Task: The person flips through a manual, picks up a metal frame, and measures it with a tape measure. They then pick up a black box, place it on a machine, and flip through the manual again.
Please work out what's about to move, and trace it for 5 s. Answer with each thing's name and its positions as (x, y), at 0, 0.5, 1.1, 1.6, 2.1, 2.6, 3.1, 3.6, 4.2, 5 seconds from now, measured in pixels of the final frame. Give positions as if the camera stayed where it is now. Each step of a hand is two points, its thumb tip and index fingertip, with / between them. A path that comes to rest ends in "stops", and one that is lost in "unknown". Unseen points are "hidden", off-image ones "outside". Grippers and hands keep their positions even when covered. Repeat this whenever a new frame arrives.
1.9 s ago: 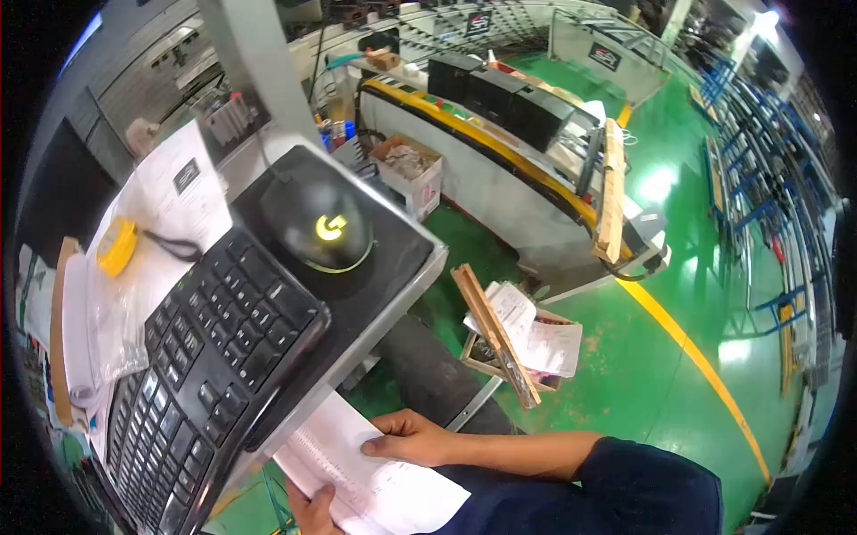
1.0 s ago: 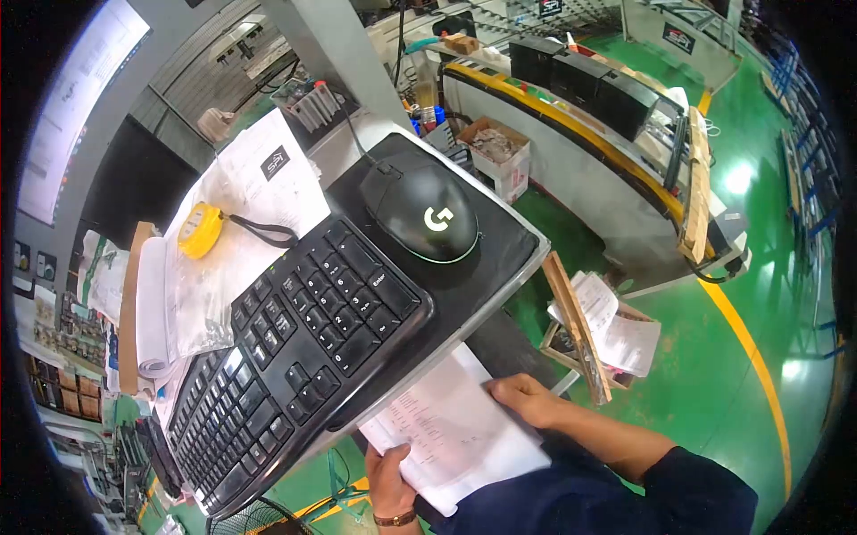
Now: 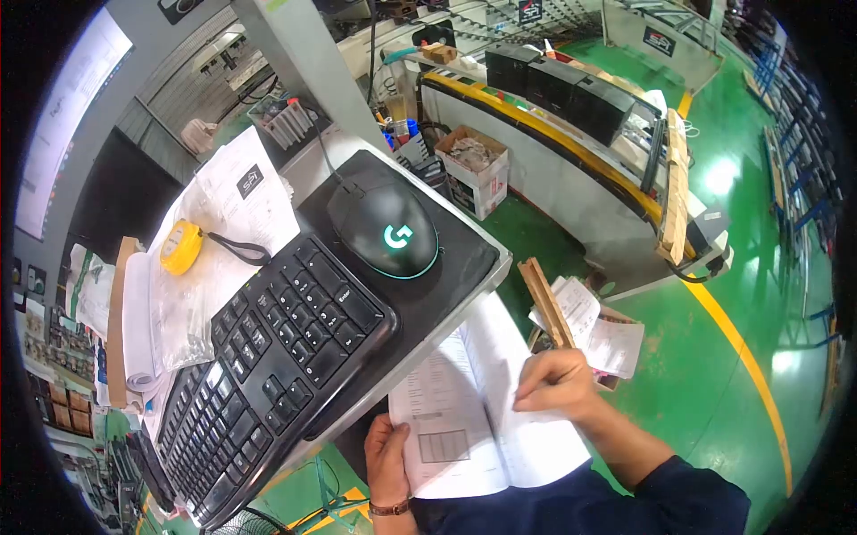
white paper manual: (485, 408) (507, 363) (485, 352) (536, 344) (633, 300) (616, 343) stops
long silver metal strip with lock case: (532, 404) (532, 404) (532, 404) (532, 404) (532, 404) (532, 404) (532, 404) (532, 404) (532, 404) (435, 464)
left hand: (406, 427)/(406, 422) (493, 419)/(508, 410) (495, 374)/(483, 352) (552, 369)/(535, 349) (456, 398)/(445, 390) (421, 407)/(408, 392) (425, 417)/(413, 409) (422, 413)/(411, 402) (420, 411)/(409, 403) (348, 472)/(349, 463)
right hand: (518, 407)/(523, 395) (513, 431)/(520, 417) (607, 365)/(595, 356) (598, 377)/(592, 362) (660, 332)/(660, 326) (574, 488)/(575, 487) (549, 298)/(546, 291) (460, 375)/(452, 335) (443, 476)/(438, 459) (444, 451)/(461, 461)

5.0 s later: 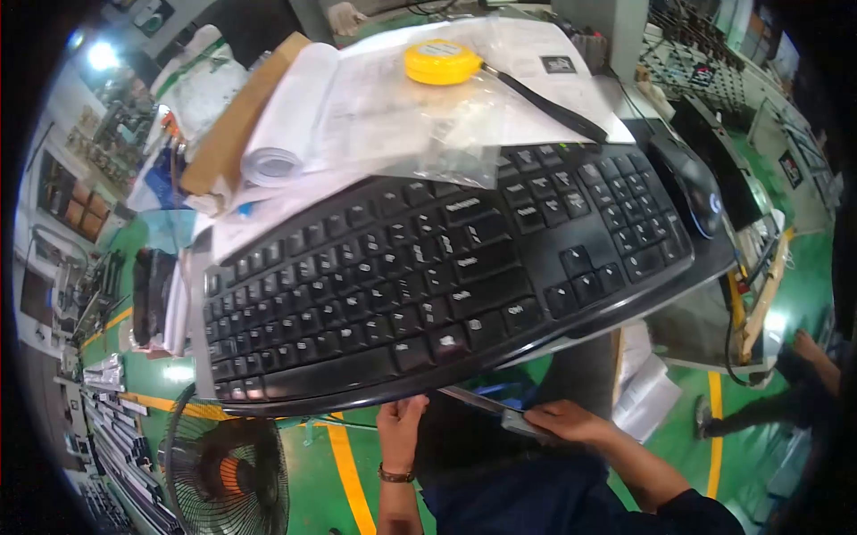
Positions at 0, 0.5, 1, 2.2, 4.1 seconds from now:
long silver metal strip with lock case: (522, 423) (541, 425) (610, 397) (679, 373) hidden
left hand: (417, 396)/(415, 387) (484, 402)/(464, 379) (593, 427)/(570, 428) (688, 390)/(685, 384) unknown
right hand: (527, 414)/(528, 430) (537, 417)/(544, 425) (635, 370)/(633, 361) (706, 384)/(695, 372) unknown

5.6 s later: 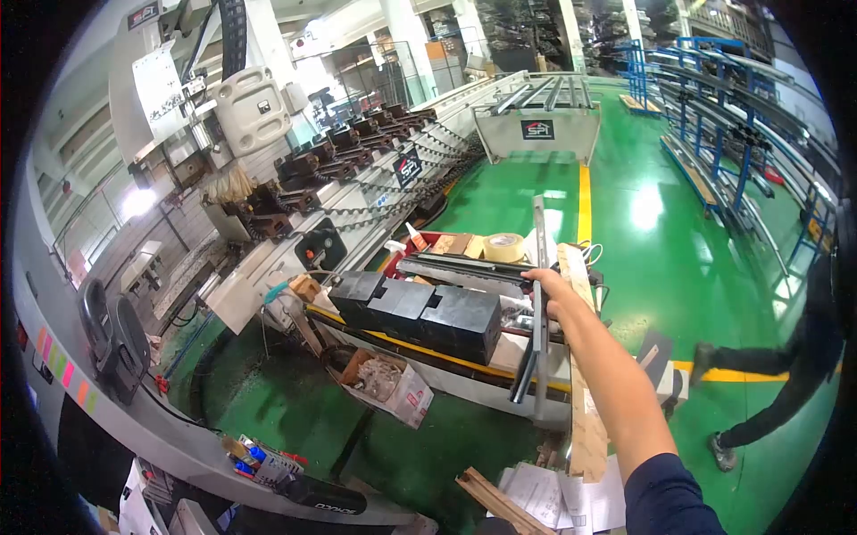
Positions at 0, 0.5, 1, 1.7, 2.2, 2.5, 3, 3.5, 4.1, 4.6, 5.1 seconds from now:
long silver metal strip with lock case: hidden (587, 299) (713, 379) hidden outside outside outside outside outside outside outside
dark metal frame profile: hidden (498, 267) (610, 338) outside hidden hidden outside outside outside outside outside

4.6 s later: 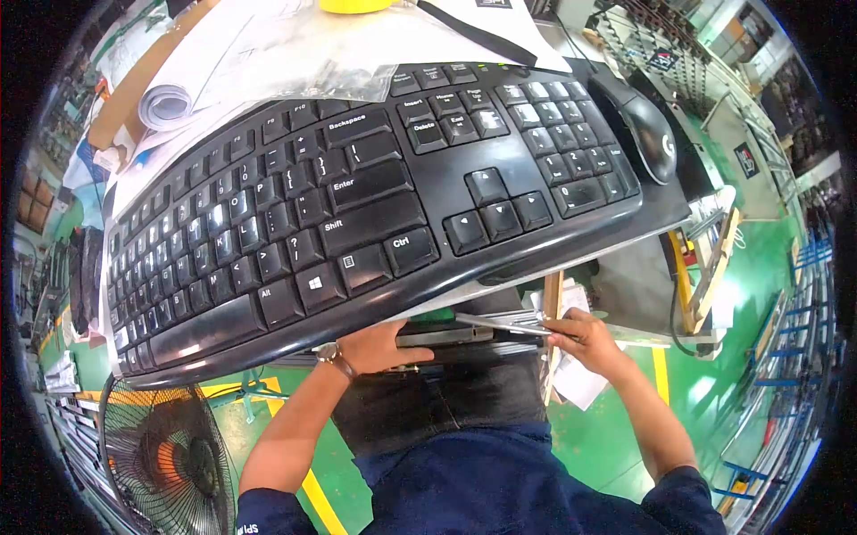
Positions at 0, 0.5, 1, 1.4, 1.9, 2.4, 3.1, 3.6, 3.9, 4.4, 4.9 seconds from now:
long silver metal strip with lock case: (552, 332) (571, 309) (564, 312) (562, 334) (566, 328) (566, 332) (530, 324) (523, 320) (529, 325) (538, 317) (539, 316)
dark metal frame profile: (418, 342) (433, 337) (433, 340) (426, 353) (429, 350) (430, 350) (375, 358) (369, 359) (371, 358) (383, 351) (387, 346)
left hand: (433, 359)/(408, 328) (432, 339)/(411, 315) (432, 339)/(410, 315) (433, 366)/(410, 334) (479, 360)/(457, 332) (484, 358)/(456, 330) (425, 343)/(410, 350) (420, 340)/(406, 338) (422, 341)/(411, 338) (422, 336)/(425, 321) (379, 366)/(399, 321)
right hand: (549, 344)/(548, 326) (555, 319)/(552, 302) (552, 324)/(548, 308) (551, 348)/(546, 329) (552, 346)/(549, 322) (609, 321)/(597, 317) (560, 307)/(551, 317) (577, 318)/(588, 320) (512, 345)/(522, 308) (491, 349)/(485, 315) (493, 346)/(486, 313)

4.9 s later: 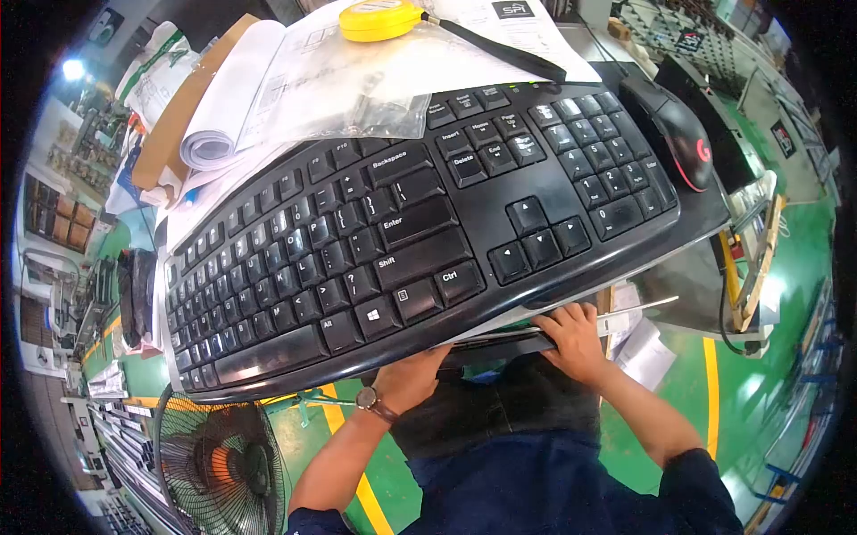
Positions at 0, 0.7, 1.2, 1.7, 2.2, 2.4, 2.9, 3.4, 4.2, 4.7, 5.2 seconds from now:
long silver metal strip with lock case: (589, 321) (599, 326) (620, 331) (656, 324) (644, 324) (642, 323) (602, 340) hidden hidden (588, 341) (596, 335)
dark metal frame profile: (442, 354) (480, 359) (507, 367) hidden hidden hidden (480, 377) hidden hidden (457, 373) (411, 377)
left hand: (434, 374)/(453, 330) (379, 371)/(374, 347) (378, 379)/(373, 358) (379, 384)/(374, 364) (377, 388)/(377, 362) (376, 388)/(375, 360) (380, 396)/(379, 374) (376, 398)/(368, 379) (376, 386)/(362, 359) (418, 391)/(394, 355) (425, 390)/(404, 364)
right hand: (545, 351)/(537, 320) (555, 348)/(549, 324) (554, 359)/(553, 332) (562, 365)/(562, 334) (569, 362)/(554, 329) (572, 361)/(562, 321) (580, 360)/(571, 330) (581, 363)/(570, 335) (577, 357)/(578, 325) (604, 351)/(613, 331) (386, 5)/outside

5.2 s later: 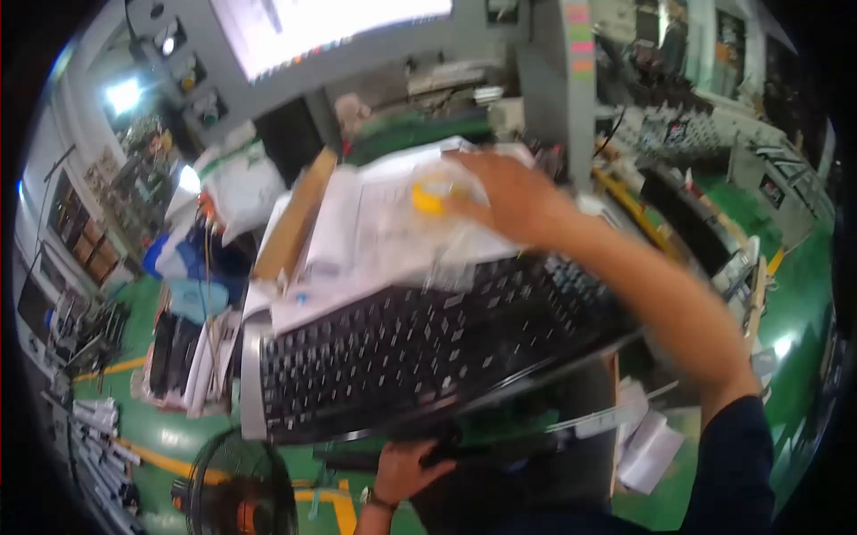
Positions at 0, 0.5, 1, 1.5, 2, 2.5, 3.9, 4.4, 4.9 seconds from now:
dark metal frame profile: (442, 455) (428, 455) (443, 450) (455, 456) (490, 450) (501, 453) (502, 454) (465, 450) (447, 454)
yellow tape measure: (437, 195) (446, 156) (474, 437) (540, 423) (596, 405) (648, 394) (646, 392) (626, 399) (607, 317)
left hand: (453, 465)/(437, 445) (440, 469)/(435, 447) (430, 445)/(435, 440) (432, 448)/(433, 432) (434, 448)/(429, 443) (428, 446)/(425, 447) (425, 445)/(420, 444) (444, 441)/(433, 432) (457, 470)/(442, 449)
right hand: (452, 204)/(453, 155) (433, 181)/(442, 157) (470, 431)/(465, 433) (443, 440)/(436, 427) (593, 409)/(579, 399) (652, 402)/(637, 387) (650, 399)/(637, 379) (626, 402)/(616, 389) (623, 333)/(607, 283)

